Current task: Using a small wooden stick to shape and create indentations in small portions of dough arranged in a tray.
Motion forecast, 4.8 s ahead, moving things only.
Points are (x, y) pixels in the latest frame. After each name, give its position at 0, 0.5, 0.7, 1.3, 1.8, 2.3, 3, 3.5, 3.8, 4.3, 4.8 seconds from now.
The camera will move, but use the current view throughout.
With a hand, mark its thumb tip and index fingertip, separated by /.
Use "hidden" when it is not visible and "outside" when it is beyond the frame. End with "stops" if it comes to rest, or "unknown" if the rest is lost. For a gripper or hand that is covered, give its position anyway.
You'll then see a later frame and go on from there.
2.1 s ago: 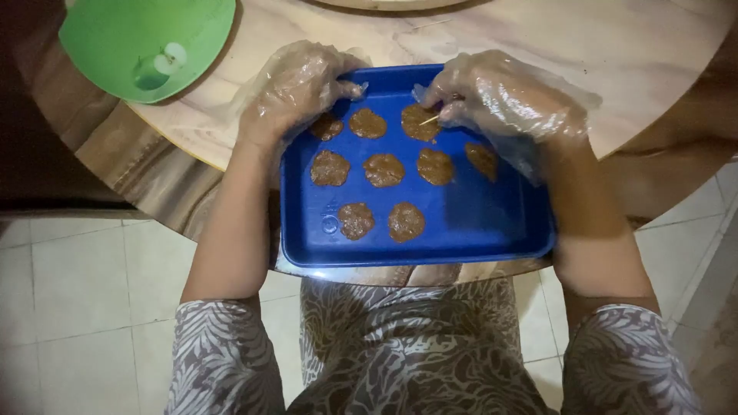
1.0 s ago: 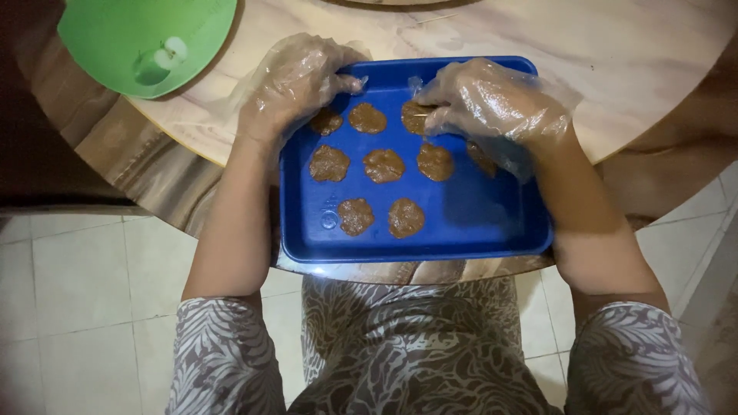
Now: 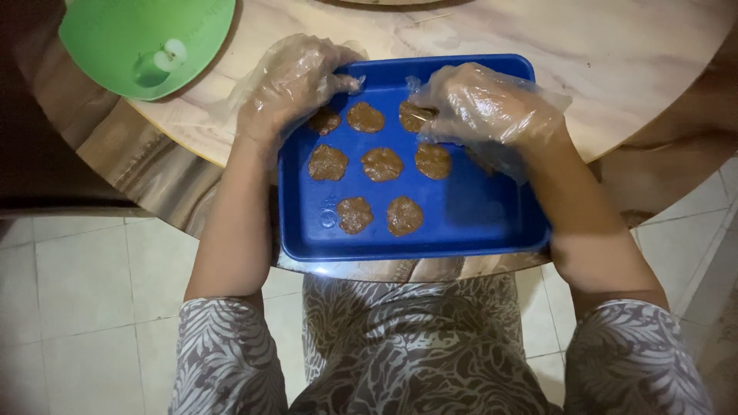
right hand: (422, 128)/(416, 99) (425, 132)/(418, 95) (430, 121)/(418, 96) (425, 120)/(419, 123) (423, 99)/(425, 108) (440, 95)/(441, 104) (456, 85)/(445, 104) (436, 119)/(435, 113) (429, 119)/(424, 113) (421, 109)/(427, 112) (434, 98)/(424, 105)

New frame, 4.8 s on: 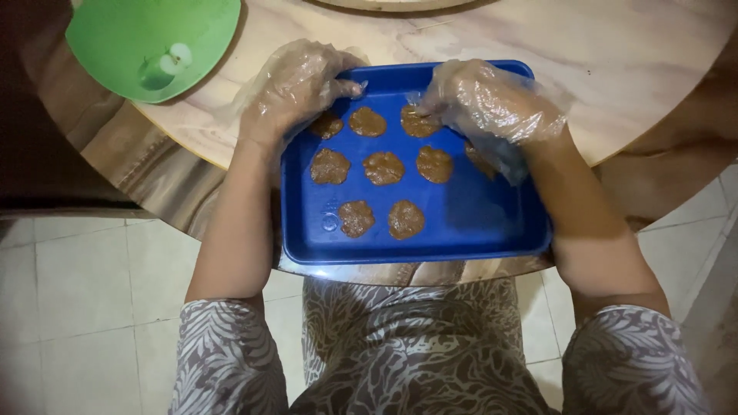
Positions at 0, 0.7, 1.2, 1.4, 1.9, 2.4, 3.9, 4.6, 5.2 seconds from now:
small wooden stick: hidden hidden hidden (427, 107) (420, 106) (482, 86) (450, 104) (440, 102) (468, 102)
right hand: (435, 103)/(425, 110) (440, 100)/(442, 104) (432, 77)/(458, 91) (419, 135)/(411, 92) (435, 111)/(412, 101) (490, 97)/(478, 78) (474, 114)/(473, 118) (456, 97)/(454, 103) (479, 95)/(478, 90)

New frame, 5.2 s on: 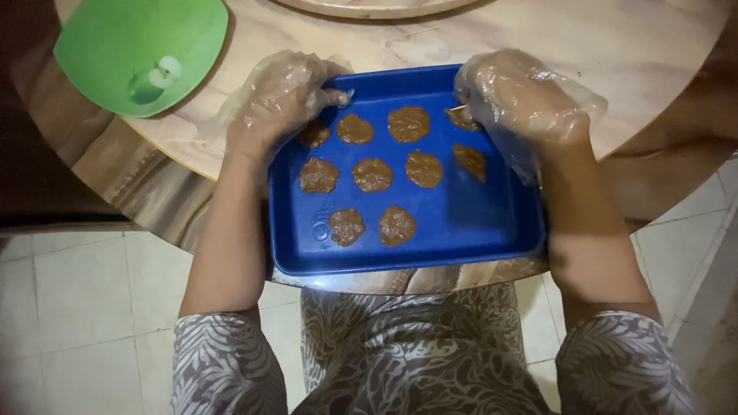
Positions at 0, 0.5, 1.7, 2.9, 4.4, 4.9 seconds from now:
small wooden stick: (458, 108) (454, 103) (446, 121) (450, 124) (448, 122) (442, 122)
right hand: (468, 101)/(467, 96) (469, 96)/(464, 100) (463, 116)/(460, 119) (470, 125)/(484, 127) (475, 124)/(477, 123) (482, 116)/(473, 83)

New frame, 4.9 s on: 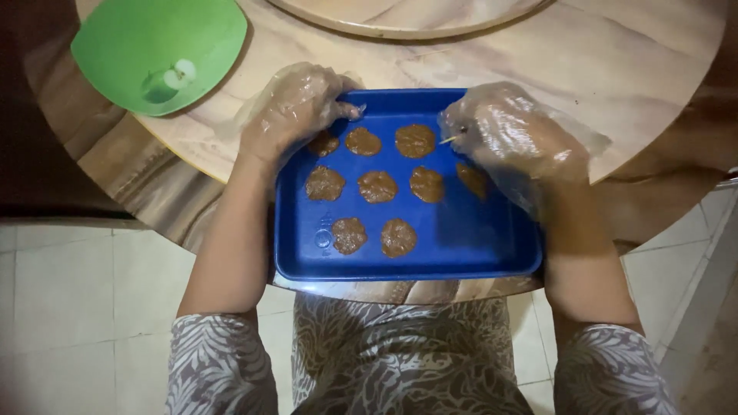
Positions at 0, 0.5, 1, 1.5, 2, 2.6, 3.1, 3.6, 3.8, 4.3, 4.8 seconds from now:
blue rectangular tray: (407, 186) (408, 187) (407, 173) (406, 156) stops
small wooden stick: (449, 139) (449, 143) (477, 109) (467, 115) (460, 113) (455, 130) (446, 124) (449, 130) (455, 137) (456, 124) (446, 125)
left hand: (358, 111)/(356, 99) (357, 112)/(355, 101) (350, 104)/(345, 83) (338, 95)/(335, 71) (335, 96)/(329, 84) (339, 94)/(331, 73) (339, 92)/(341, 74) stops
right hand: (487, 137)/(480, 105) (461, 150)/(448, 132) (486, 109)/(482, 98) (469, 108)/(466, 108) (472, 108)/(466, 110) (469, 140)/(469, 141) (464, 129)/(455, 116) (464, 116)/(462, 136) (475, 129)/(468, 136) (483, 115)/(470, 124) (467, 134)/(469, 125)

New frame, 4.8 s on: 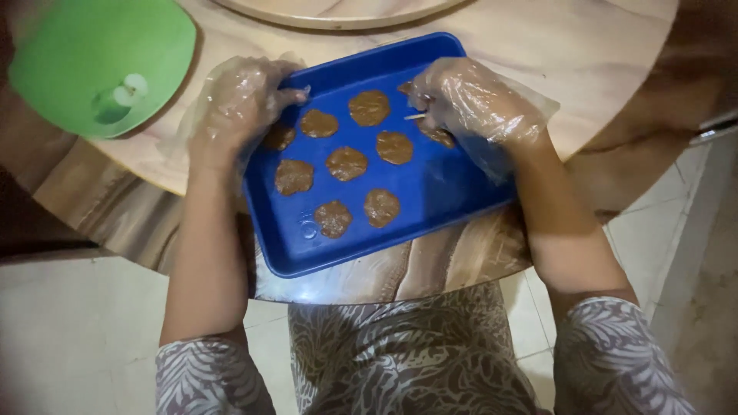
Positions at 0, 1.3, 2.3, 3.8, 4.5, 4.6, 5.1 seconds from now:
small wooden stick: (415, 116) (429, 128) (433, 132) (430, 134) stops
right hand: (437, 124)/(438, 114) (464, 129)/(458, 128) (462, 121)/(454, 140) (444, 144)/(450, 136) (444, 152)/(447, 137) (446, 152)/(446, 135) (442, 158)/(445, 135)

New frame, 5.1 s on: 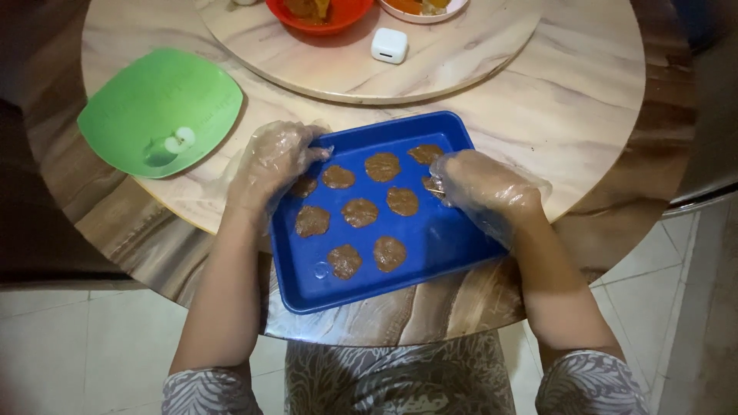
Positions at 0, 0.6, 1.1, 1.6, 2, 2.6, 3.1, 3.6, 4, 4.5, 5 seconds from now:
blue rectangular tray: (389, 210) (385, 203) (385, 197) (384, 199) (385, 196) (383, 201) (386, 202) (387, 198) (382, 226) (377, 203) (379, 201)
small wooden stick: (436, 191) (433, 186) (433, 182) (433, 183) (433, 178) (433, 181) (434, 182) (394, 195) hidden hidden hidden
left hand: (327, 156)/(323, 134) (331, 151)/(326, 125) (328, 144)/(318, 125) (327, 142)/(314, 127) (324, 135)/(312, 123) (328, 144)/(313, 132) (327, 151)/(315, 130) (318, 197)/(305, 192) (327, 173)/(315, 163) (324, 141)/(317, 120) (325, 142)/(317, 123)
right hand: (445, 208)/(447, 189) (448, 209)/(444, 185) (442, 196)/(441, 182) (446, 194)/(443, 176) (441, 198)/(441, 179) (442, 203)/(438, 183) (446, 193)/(440, 184) (397, 194)/(398, 189) (532, 103)/(532, 94) unknown

